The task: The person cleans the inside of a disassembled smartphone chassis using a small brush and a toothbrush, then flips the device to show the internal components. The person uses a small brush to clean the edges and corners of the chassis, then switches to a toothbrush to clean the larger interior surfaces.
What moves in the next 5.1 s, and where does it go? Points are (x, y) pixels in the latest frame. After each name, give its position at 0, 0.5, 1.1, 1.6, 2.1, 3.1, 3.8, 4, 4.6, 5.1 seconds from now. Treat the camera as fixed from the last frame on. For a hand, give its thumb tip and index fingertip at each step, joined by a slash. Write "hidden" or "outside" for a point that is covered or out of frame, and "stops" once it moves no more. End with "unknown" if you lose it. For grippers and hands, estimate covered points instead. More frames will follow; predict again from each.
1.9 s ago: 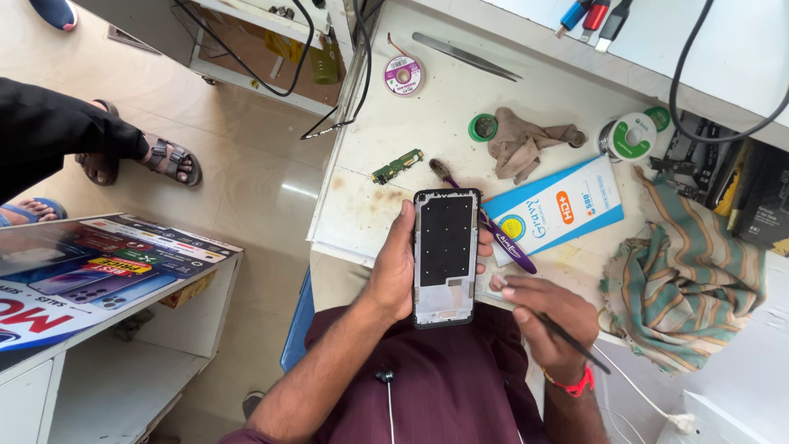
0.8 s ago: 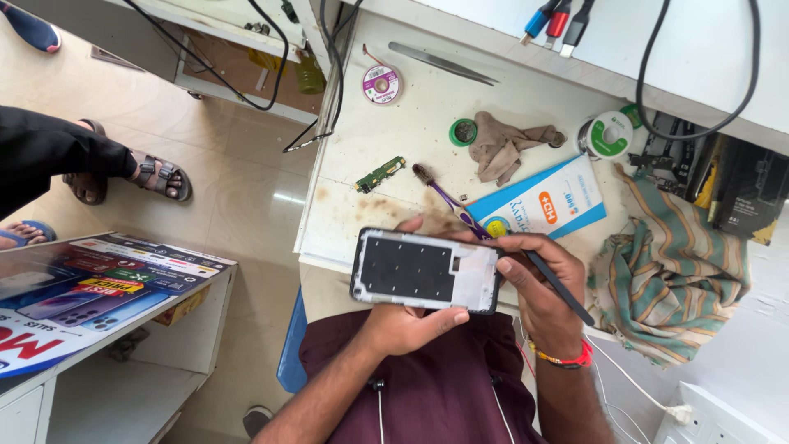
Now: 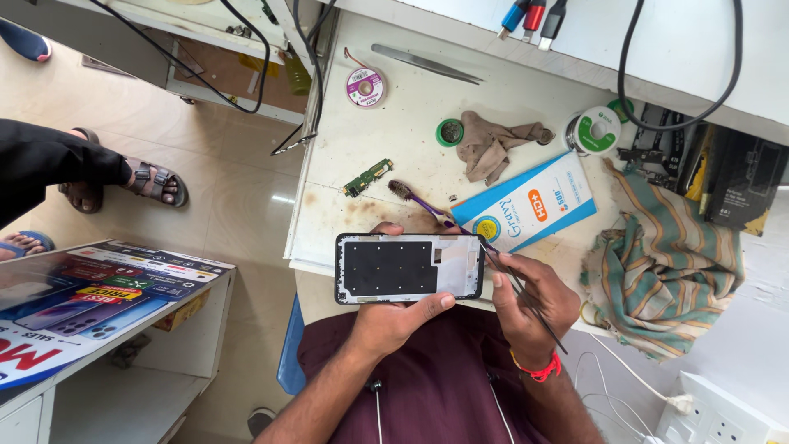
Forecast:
smartphone chassis: (409, 268) (407, 271) (402, 268) (403, 267) (407, 274) (408, 276) (410, 279) (410, 277) (412, 269) (419, 285)
black tweezers: (523, 296) (512, 298) (520, 292) (522, 291) (511, 304) (510, 305) (507, 305) (507, 303) (526, 311) (532, 299)
left hand: (450, 298)/(411, 231) (450, 297)/(423, 240) (438, 298)/(403, 233) (438, 298)/(411, 238) (444, 298)/(414, 240) (452, 299)/(442, 251) (452, 302)/(443, 256) (449, 302)/(443, 258) (439, 295)/(416, 237) (429, 307)/(447, 251)
right hand: (499, 271)/(507, 253) (488, 266)/(499, 255) (493, 271)/(498, 256) (487, 271)/(494, 255) (484, 266)/(498, 269) (483, 267)/(495, 266) (482, 265)/(494, 263) (482, 266)/(492, 265) (486, 274)/(521, 262) (488, 281)/(504, 277)

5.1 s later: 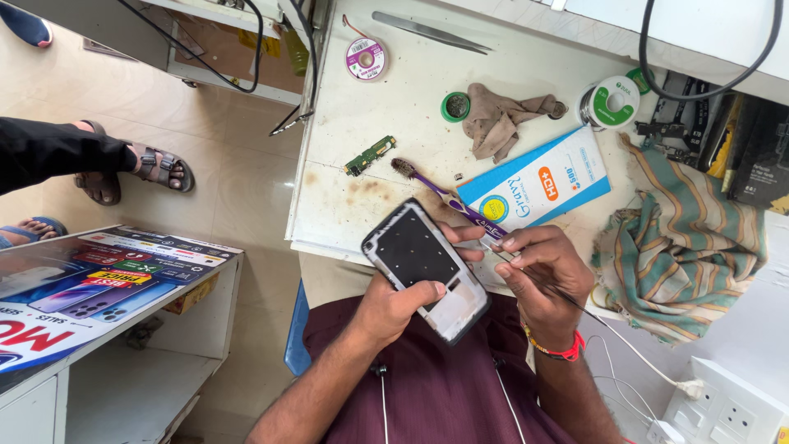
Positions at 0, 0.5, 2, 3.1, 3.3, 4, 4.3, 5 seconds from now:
smartphone chassis: (425, 270) (432, 263) (441, 262) (451, 265) stops
black tweezers: (544, 284) (536, 282) (511, 295) (511, 294) (513, 300) (509, 301) (507, 301) (565, 296)
left hand: (436, 292)/(455, 235) (443, 288)/(464, 235) (404, 229)/(470, 221) (427, 238)/(479, 229) (430, 237)/(480, 230) (434, 238)/(480, 229) (435, 239)/(479, 230) (428, 231)/(476, 227)
right hand: (497, 266)/(514, 261) (488, 271)/(505, 262) (478, 261)/(485, 253) (481, 258)/(489, 252) (481, 257)/(497, 247) (478, 258)/(493, 255) (477, 258)/(490, 254) (522, 264)/(531, 260)

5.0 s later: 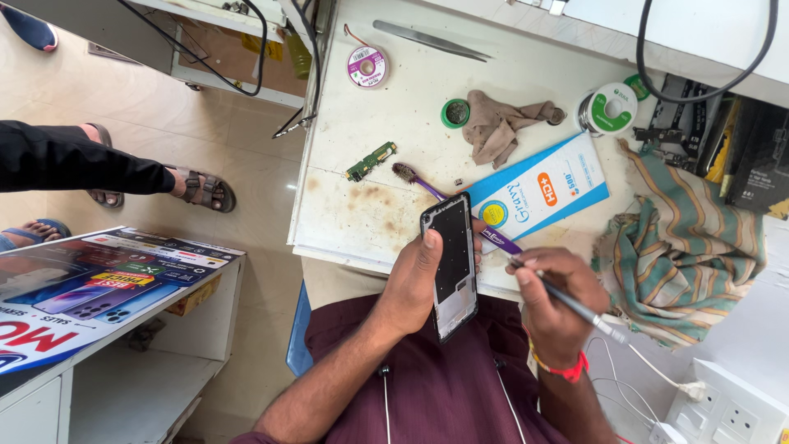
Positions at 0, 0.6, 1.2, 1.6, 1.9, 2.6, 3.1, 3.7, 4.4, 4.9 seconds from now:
smartphone chassis: (450, 265) (445, 265) (445, 268) (445, 274) (444, 273) (450, 281) stops
black tweezers: (565, 300) (550, 349) (575, 304) (566, 264) (580, 265) (499, 276) (494, 271) (499, 268) (497, 273) (492, 284)
left hand: (429, 234)/(477, 230) (413, 227)/(476, 226) (460, 253)/(475, 231) (462, 268)/(479, 241) (465, 272)/(477, 240) (416, 217)/(478, 206) (428, 223)/(471, 233) (429, 220)/(475, 236) (429, 221)/(469, 242) (428, 220)/(479, 224)
right hand: (522, 267)/(531, 264) (523, 328)/(526, 315) (532, 300)/(530, 287) (532, 260)/(539, 249) (546, 261)/(553, 250) (481, 266)/(489, 241) (470, 262)/(478, 238) (476, 254)/(484, 234) (471, 258)/(473, 242) (476, 260)/(481, 246)

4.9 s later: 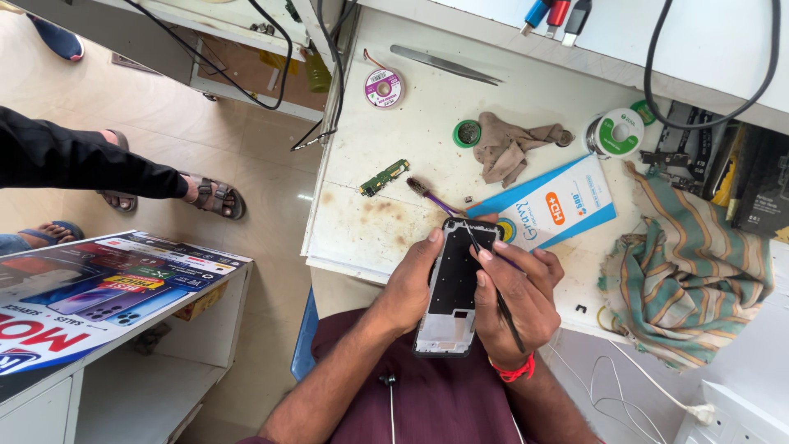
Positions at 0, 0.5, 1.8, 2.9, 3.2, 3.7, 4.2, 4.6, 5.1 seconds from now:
black tweezers: (496, 291) (495, 285) (495, 289) (475, 356) (471, 364) (470, 364) (471, 371) (473, 374) (469, 364)
left hand: (434, 228)/(484, 232) (431, 228)/(482, 229) (425, 215)/(480, 227) (420, 209)/(483, 218) (421, 209)/(483, 216) (423, 208)/(484, 219) (424, 209)/(481, 217) (426, 212)/(488, 219) (432, 211)/(488, 220)
right hand: (481, 268)/(486, 254) (478, 265)/(483, 251) (471, 280)/(463, 263) (447, 346)/(433, 342) (442, 359)/(429, 351) (441, 359)/(429, 350) (439, 362)/(429, 354) (437, 367)/(431, 356) (440, 365)/(441, 348)

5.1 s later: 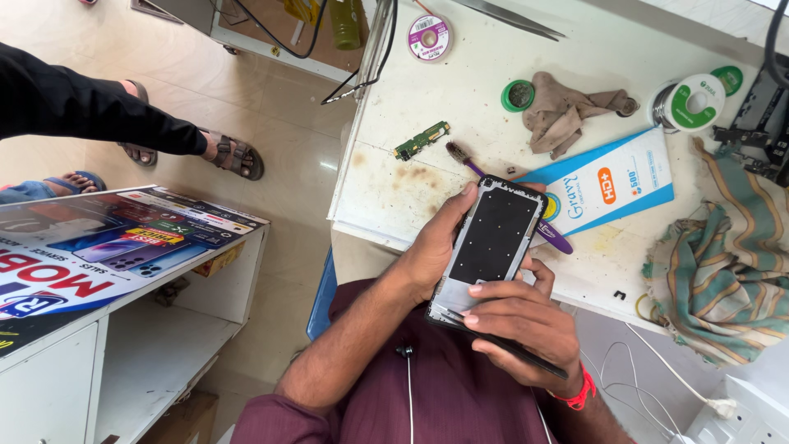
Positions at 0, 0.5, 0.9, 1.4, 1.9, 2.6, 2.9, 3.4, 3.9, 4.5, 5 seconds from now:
smartphone chassis: (487, 253) (489, 246) (501, 242) (495, 226) (496, 226) (494, 227) (488, 225) (479, 222) (477, 223) (472, 223) (470, 224)
black tweezers: (501, 343) (575, 316) (606, 318) (586, 293) (580, 295) (570, 291) (569, 286) (570, 283) (571, 283) stops
left hand: (472, 180)/(532, 194) (452, 184)/(525, 203) (460, 194)/(536, 204) (449, 188)/(527, 199) (458, 187)/(524, 193) (455, 190)/(521, 193) (443, 188)/(516, 196) (433, 188)/(509, 193) (425, 197)/(508, 193) (416, 202)/(504, 192) (415, 206)/(500, 190)
right hand: (468, 341)/(472, 324) (549, 306)/(556, 284) (590, 323)/(595, 303) (575, 297)/(583, 273) (557, 296)/(591, 274) (548, 292)/(575, 272) (548, 287)/(571, 278) (553, 281)/(574, 276) (553, 280)/(575, 274) stops

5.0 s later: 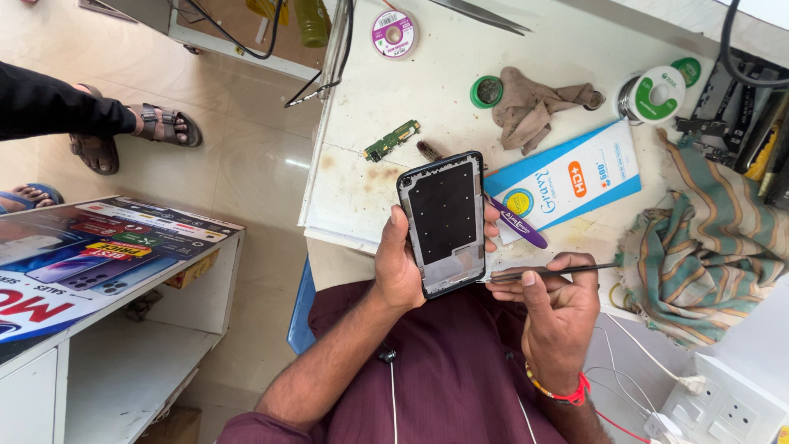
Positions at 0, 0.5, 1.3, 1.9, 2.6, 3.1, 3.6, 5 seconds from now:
black tweezers: (549, 273) (544, 282) (556, 287) (557, 286) (548, 277) (538, 281) (510, 290) (507, 297)
left hand: (388, 210)/(473, 189) (379, 198)/(467, 185) (378, 200)/(469, 187) (381, 201)/(469, 187) (372, 210)/(466, 190) (372, 214)/(461, 190) (369, 218)/(458, 192) (386, 242)/(467, 203)
right hand: (530, 271)/(549, 264) (518, 286)/(535, 274) (528, 280)/(543, 279) (529, 278)/(542, 278) (519, 274)/(530, 274) (508, 280)/(519, 276) (484, 291)/(493, 287) (483, 294)/(488, 292)

